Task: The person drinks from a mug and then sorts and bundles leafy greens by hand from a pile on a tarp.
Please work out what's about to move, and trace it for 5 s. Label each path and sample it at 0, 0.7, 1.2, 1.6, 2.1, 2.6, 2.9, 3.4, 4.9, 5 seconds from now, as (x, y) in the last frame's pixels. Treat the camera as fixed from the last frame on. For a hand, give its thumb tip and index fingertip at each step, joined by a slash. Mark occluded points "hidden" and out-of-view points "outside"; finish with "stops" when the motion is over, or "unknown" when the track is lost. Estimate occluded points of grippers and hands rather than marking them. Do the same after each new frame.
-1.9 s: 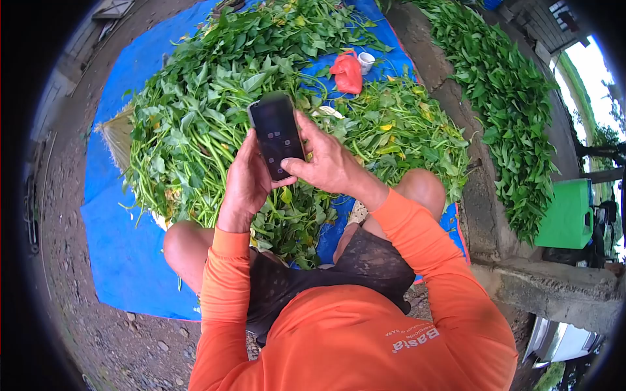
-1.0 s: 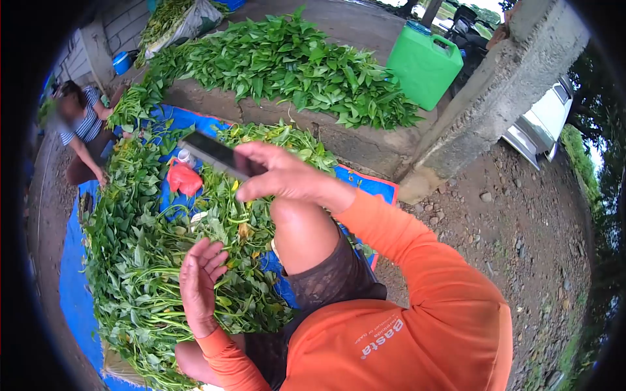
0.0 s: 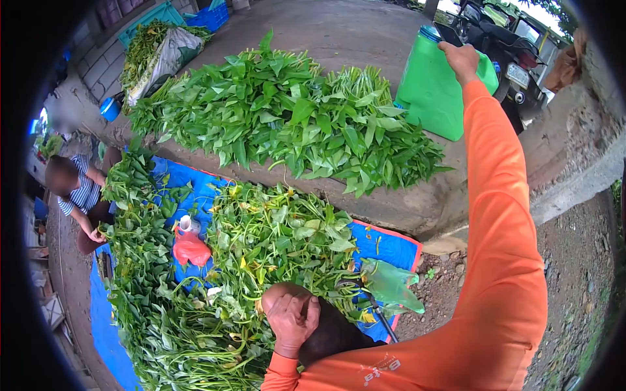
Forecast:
black smartphone: (448, 35) (432, 27) (463, 39) hidden hidden hidden hidden hidden hidden hidden
left hand: (313, 298)/(309, 299) (295, 287)/(290, 291) (304, 321)/(299, 323) outside/(244, 389) outside outside outside outside outside outside
right hand: (441, 44)/(459, 54) (430, 24)/(462, 27) (361, 96)/(359, 91) (301, 286)/(299, 283) (244, 301)/(243, 295) (196, 235)/(200, 231) (191, 233)/(195, 211) (181, 234)/(183, 217) unknown

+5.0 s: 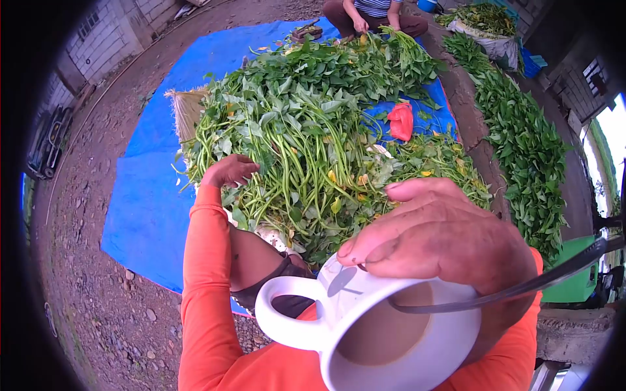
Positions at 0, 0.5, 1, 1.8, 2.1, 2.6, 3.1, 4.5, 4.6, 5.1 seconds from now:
white mug with a spoon: (391, 327) (391, 284) (431, 207) (422, 233) (410, 255) (405, 256) (410, 220) (482, 261) (481, 262) (500, 249)
left hand: (259, 167)/(253, 172) (261, 154)/(256, 158) (265, 151)/(261, 156) (265, 155)/(260, 151) (264, 152)/(259, 156) (262, 153)/(257, 157) (262, 151)/(258, 156) (266, 153)/(261, 156) (266, 153)/(260, 156) (261, 148)/(257, 148)
right hand: (382, 324)/(373, 282) (403, 234)/(373, 227) (432, 192)/(470, 172) (437, 178)/(416, 140) (423, 185)/(410, 173) (402, 271)/(394, 126) (411, 280)/(418, 122) (498, 234)/(514, 257) (499, 235)/(515, 258) (534, 239)/(547, 244)

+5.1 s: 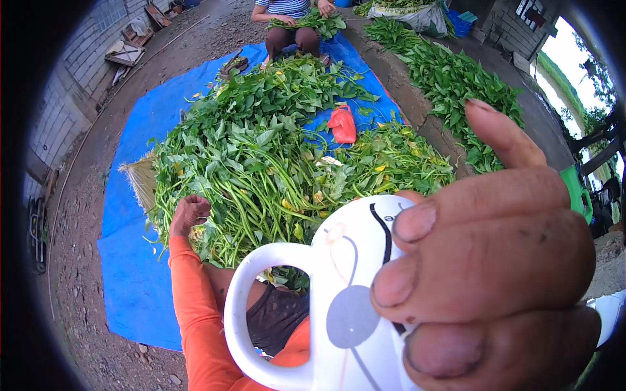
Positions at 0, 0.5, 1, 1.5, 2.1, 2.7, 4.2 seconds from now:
white mug with a spoon: (360, 298) (376, 295) (396, 244) (416, 235) (418, 239) (397, 287) (362, 295)
left hand: (209, 203)/(206, 204) (194, 184)/(194, 199) (188, 182)/(183, 200) (204, 193)/(204, 201) (212, 205)/(211, 210) stops
right hand: (397, 286)/(429, 285) (398, 301)/(427, 271) (394, 277)/(396, 207) (410, 267)/(423, 202) (411, 278)/(422, 195) (381, 276)/(390, 257) (391, 300)/(425, 236)

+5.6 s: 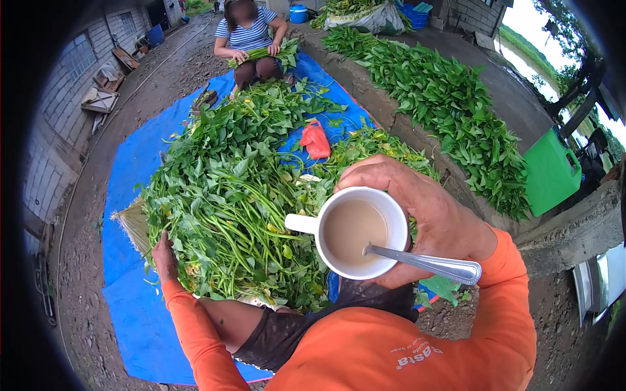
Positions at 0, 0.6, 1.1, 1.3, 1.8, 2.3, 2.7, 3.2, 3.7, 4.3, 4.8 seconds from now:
white mug with a spoon: (360, 233) (341, 281) (294, 320) (272, 311) (264, 302) (259, 298) (299, 271) (363, 128) (340, 123) (327, 123) (327, 125)
left hand: (164, 229)/(171, 242) (166, 229)/(173, 240) (195, 242)/(196, 247) (196, 243)/(196, 247) (195, 243)/(196, 247) (195, 243)/(196, 247) (196, 244)/(197, 249) (204, 238)/(200, 242) (216, 224)/(211, 233) (211, 238)/(203, 245) (228, 223)/(221, 223)
right hand: (370, 267)/(346, 191) (359, 315)/(316, 227) (291, 300)/(293, 300) (286, 290)/(296, 313) (296, 275)/(317, 280) (305, 271)/(338, 255) (288, 259)/(314, 231) (362, 139)/(374, 115) (335, 126)/(348, 119) (320, 129)/(335, 120) (344, 138)/(346, 134)

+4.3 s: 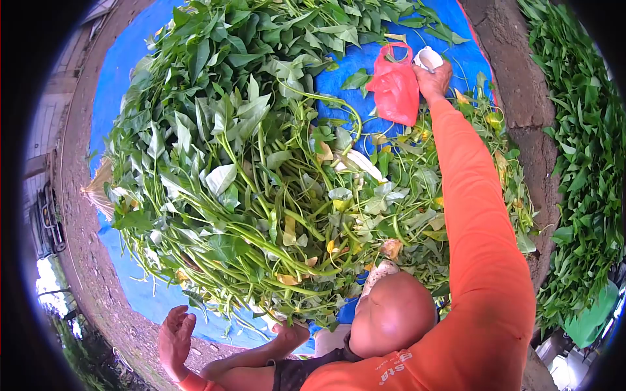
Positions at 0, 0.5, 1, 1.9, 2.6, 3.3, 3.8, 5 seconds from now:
bunch of leafy green stems: hidden hidden (272, 245) outside (222, 389) (223, 386) outside (244, 383)
left hand: (192, 317)/(185, 309) (212, 319)/(201, 304) (225, 377)/(212, 357) outside (216, 381)/(227, 375) (226, 390)/(237, 387) (246, 387)/(254, 380) (257, 386)/(266, 379)
right hand: (411, 65)/(442, 61) (457, 127)/(462, 118) (289, 266)/(294, 255) outside outside outside/(282, 385) outside outside/(246, 390)

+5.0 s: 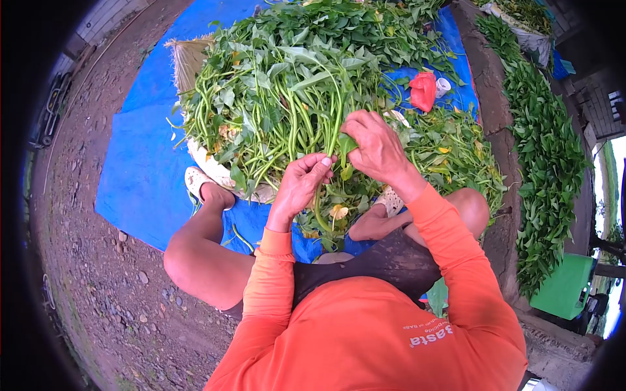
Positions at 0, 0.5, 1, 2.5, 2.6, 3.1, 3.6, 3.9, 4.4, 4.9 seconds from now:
bunch of leafy green stems: (333, 137) (339, 140) (300, 145) (272, 126) (275, 123) (295, 128) (278, 140) (275, 141) (280, 148) (286, 148)
left hand: (329, 161)/(337, 162) (335, 164)/(341, 164) (298, 146)/(311, 145) (275, 136)/(288, 138) (279, 134)/(292, 136) (293, 138)/(306, 140) (270, 143)/(289, 153) (265, 147)/(286, 159) (267, 149)/(288, 162) (275, 146)/(293, 153)
right hand: (360, 142)/(347, 126) (353, 141)/(352, 140) (328, 209)/(330, 204) (360, 133)/(365, 130) (365, 129)/(366, 127) (317, 177)/(319, 160) (318, 189)/(316, 173) (345, 174)/(342, 166) (322, 203)/(320, 190) (328, 173)/(315, 171)

